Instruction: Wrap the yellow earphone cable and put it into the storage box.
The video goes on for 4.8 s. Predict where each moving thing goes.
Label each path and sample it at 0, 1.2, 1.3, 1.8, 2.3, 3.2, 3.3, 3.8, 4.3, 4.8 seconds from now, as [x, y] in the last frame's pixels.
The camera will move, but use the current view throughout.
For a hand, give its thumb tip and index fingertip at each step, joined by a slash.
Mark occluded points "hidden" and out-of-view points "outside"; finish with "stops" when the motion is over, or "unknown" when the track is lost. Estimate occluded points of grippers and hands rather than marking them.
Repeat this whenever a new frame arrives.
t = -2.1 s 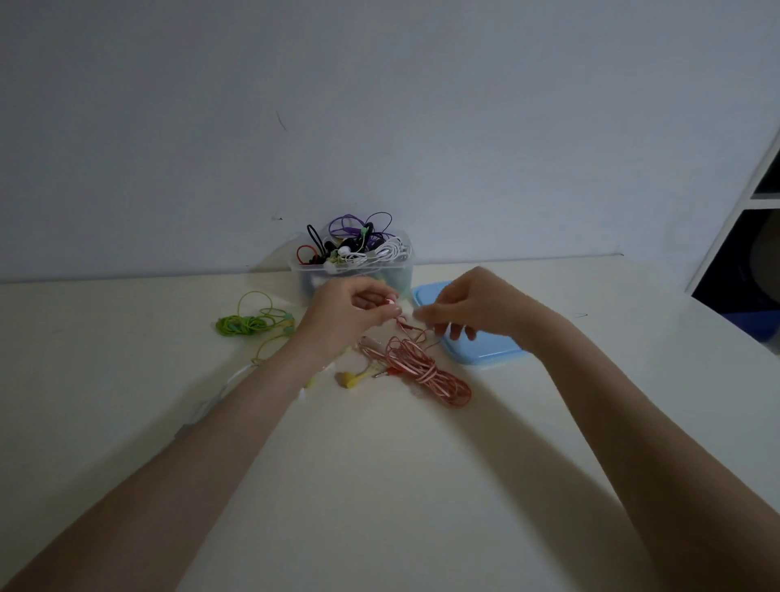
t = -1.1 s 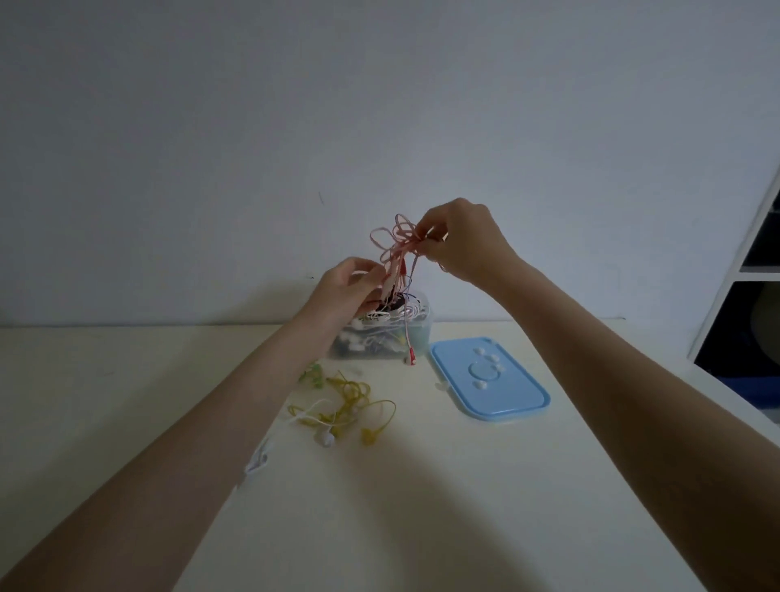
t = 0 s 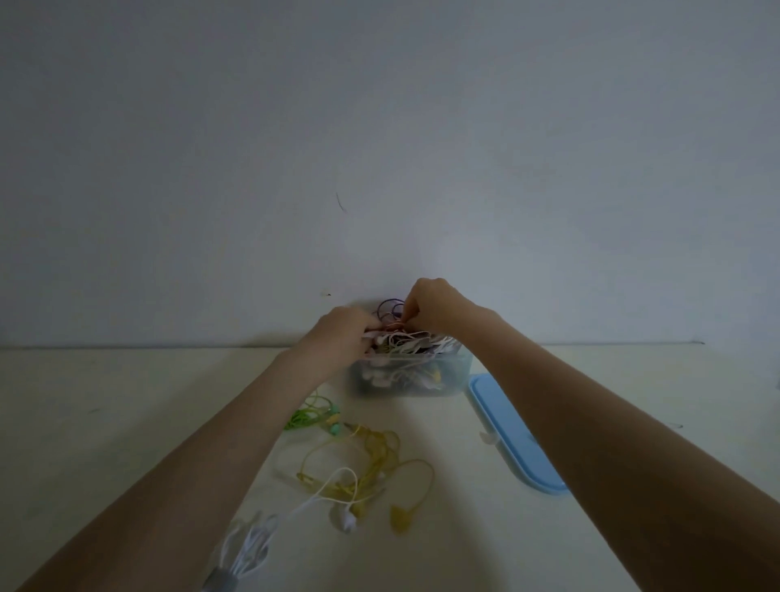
pink earphones: [392, 327] [411, 322] stops
yellow earphones: [370, 464] [381, 479] [430, 480] [468, 419] [511, 400] [435, 442] [440, 443] [404, 415] stops
white earphones with grey strap: [238, 559] [238, 559] [224, 578] [222, 584] stops
small white ear tip: [487, 437] hidden hidden hidden hidden hidden hidden [486, 432] [500, 418] [507, 425]
left hand: [376, 336]/[387, 337] [350, 496]/[345, 465] [326, 465]/[337, 448] [364, 480]/[379, 445] [480, 449]/[494, 465] [448, 465]/[431, 427] [451, 462]/[429, 419] [470, 471]/[472, 459] [490, 422]/[502, 415] [499, 428]/[500, 416]
right hand: [408, 320]/[403, 323] [393, 487]/[392, 467] [407, 466]/[418, 455] [463, 384]/[453, 401] [501, 366]/[486, 380] [497, 435]/[480, 430] [500, 424]/[481, 426] [489, 443]/[491, 442] [509, 428]/[504, 420] [511, 430]/[507, 421]

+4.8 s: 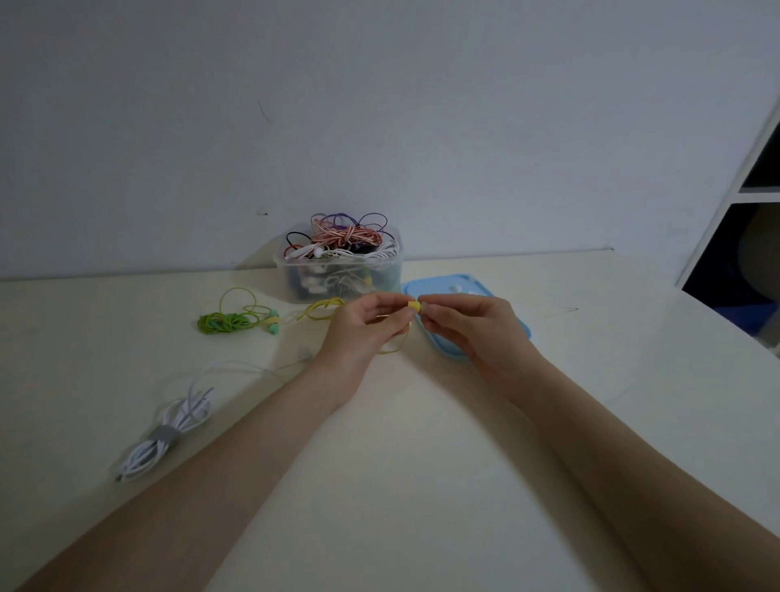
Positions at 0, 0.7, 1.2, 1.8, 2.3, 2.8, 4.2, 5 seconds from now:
yellow earphones: [329, 308] [325, 309] [322, 309] [328, 307] [328, 304] [325, 303] [322, 305] [392, 335]
left hand: [414, 310]/[415, 299] [412, 318]/[423, 307] [410, 316]/[413, 308] [419, 299]/[422, 296] [418, 300]/[423, 295] [408, 296]/[412, 280] [408, 305]/[413, 273] [401, 331]/[410, 314]
right hand: [423, 309]/[417, 299] [430, 313]/[425, 305] [427, 313]/[422, 308] [477, 257]/[465, 260] [480, 267]/[467, 266] [421, 288]/[415, 285] [419, 297]/[415, 294] [417, 290]/[414, 288]

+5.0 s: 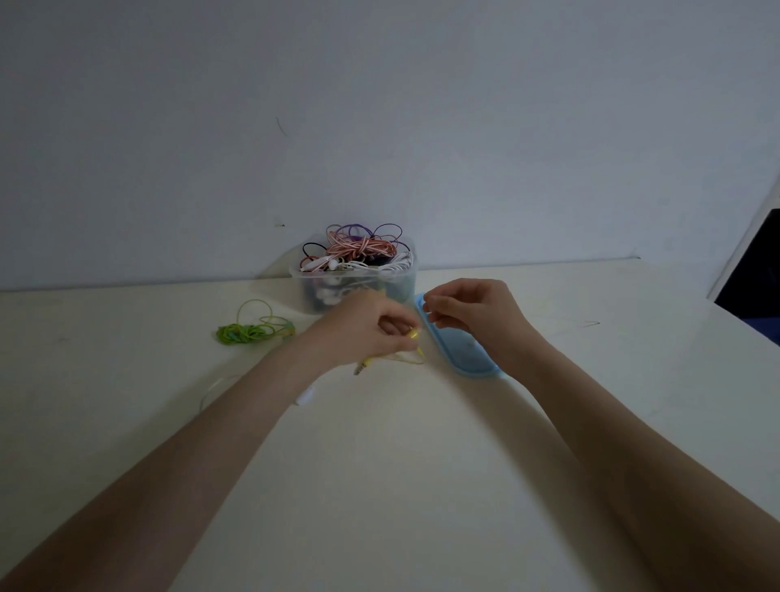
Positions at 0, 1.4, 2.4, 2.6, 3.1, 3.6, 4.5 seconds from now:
yellow earphones: [405, 348] [382, 327] [377, 332] [379, 333] [388, 341] [397, 343] [399, 341]
left hand: [413, 345]/[423, 327] [356, 281]/[348, 289] [365, 322]/[366, 310] [364, 322]/[362, 319] [368, 314]/[388, 293] [394, 308]/[397, 287] [399, 315]/[401, 292]
right hand: [429, 303]/[426, 302] [425, 315]/[413, 312] [417, 325]/[406, 320] [417, 325]/[406, 320] [398, 316]/[391, 310] [405, 319]/[395, 304] [406, 319]/[394, 296]

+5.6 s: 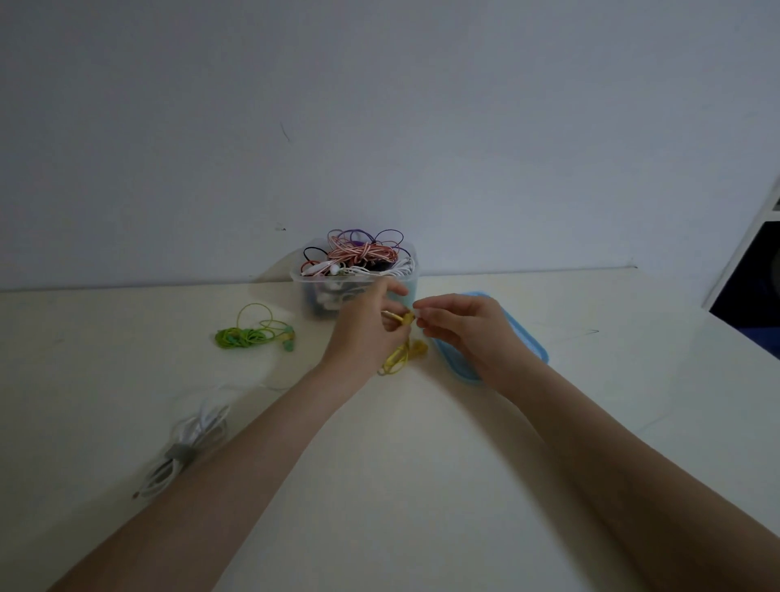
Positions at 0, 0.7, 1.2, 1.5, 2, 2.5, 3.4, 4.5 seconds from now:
left hand: [411, 323]/[408, 294] [415, 324]/[412, 312] [410, 331]/[409, 318] [408, 330]/[409, 311] [407, 323]/[421, 286] [408, 329]/[421, 290] [407, 320]/[417, 281] [404, 325]/[405, 286]

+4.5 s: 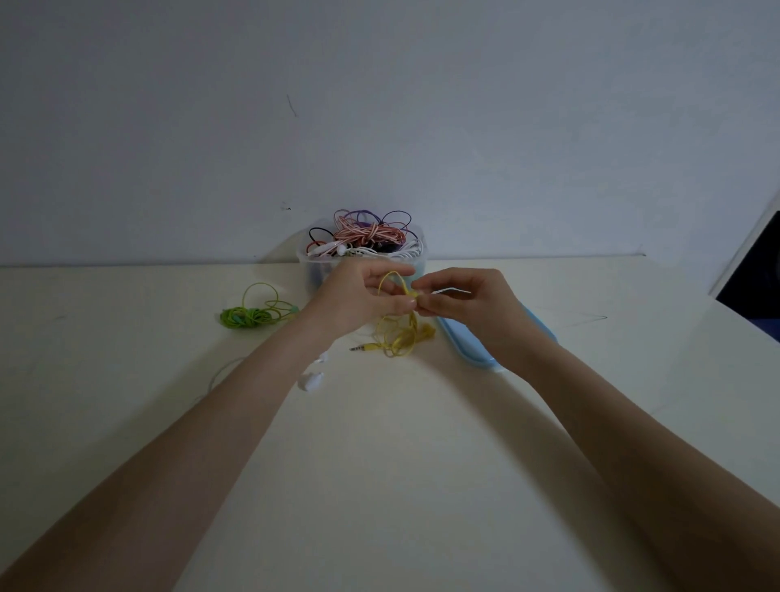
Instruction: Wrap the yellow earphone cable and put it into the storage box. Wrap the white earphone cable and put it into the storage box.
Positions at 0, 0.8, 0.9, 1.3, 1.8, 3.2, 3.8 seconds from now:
yellow earphones: [402, 330] [397, 329] [397, 331] [383, 216] [378, 136] [355, 225] [346, 228]
left hand: [413, 307]/[415, 267] [387, 284]/[390, 272] [380, 295]/[379, 288] [378, 187]/[377, 178] [348, 129]/[345, 129] [349, 207]/[356, 215] [330, 225]/[357, 213]
right hand: [422, 300]/[415, 283] [415, 328]/[393, 309] [411, 335]/[390, 323] [406, 195]/[401, 200] [398, 113]/[398, 118] [365, 233]/[366, 226] [364, 218]/[361, 228]

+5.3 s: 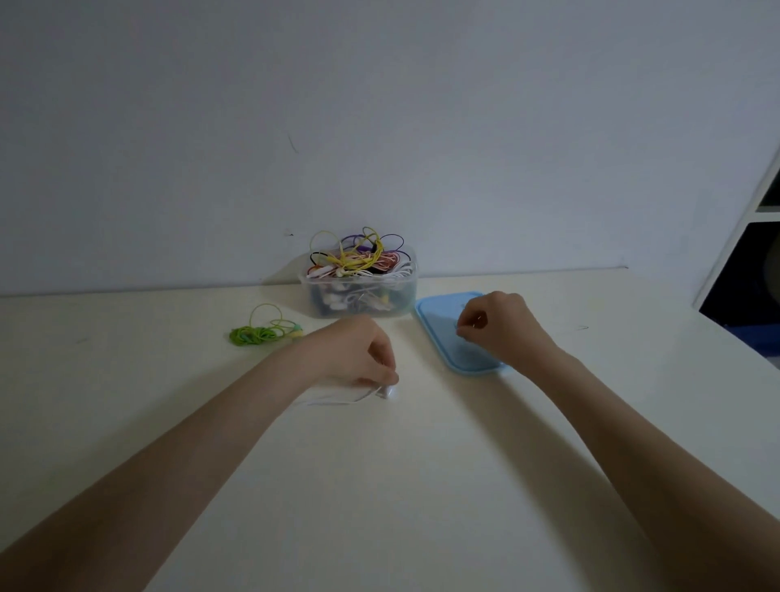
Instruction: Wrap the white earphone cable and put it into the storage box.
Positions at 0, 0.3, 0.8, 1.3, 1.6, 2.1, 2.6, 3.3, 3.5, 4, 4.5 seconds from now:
white earphones with grey strap: [366, 394] [374, 387] [400, 364] [399, 364] [399, 362] [380, 371] [409, 378] [268, 416] [267, 415] [263, 414] [261, 412]
small white ear tip: hidden hidden [446, 317] [443, 320] [443, 321] [407, 329] hidden hidden hidden hidden hidden
left hand: [398, 376]/[396, 375] [402, 372]/[405, 368] [427, 323]/[432, 313] [436, 324]/[434, 313] [440, 324]/[435, 315] [405, 330]/[403, 321] [432, 364]/[430, 355] [424, 353]/[420, 330] [426, 354]/[421, 344] [425, 350]/[420, 339] [424, 349]/[424, 337]
right hand: [468, 325]/[463, 329] [416, 366]/[409, 363] [448, 322]/[445, 314] [447, 322]/[442, 314] [448, 324]/[442, 316] [476, 293]/[471, 294] [461, 292]/[451, 292] [429, 343]/[428, 339] [430, 344]/[429, 341] [435, 341]/[433, 335] [434, 340]/[425, 333]

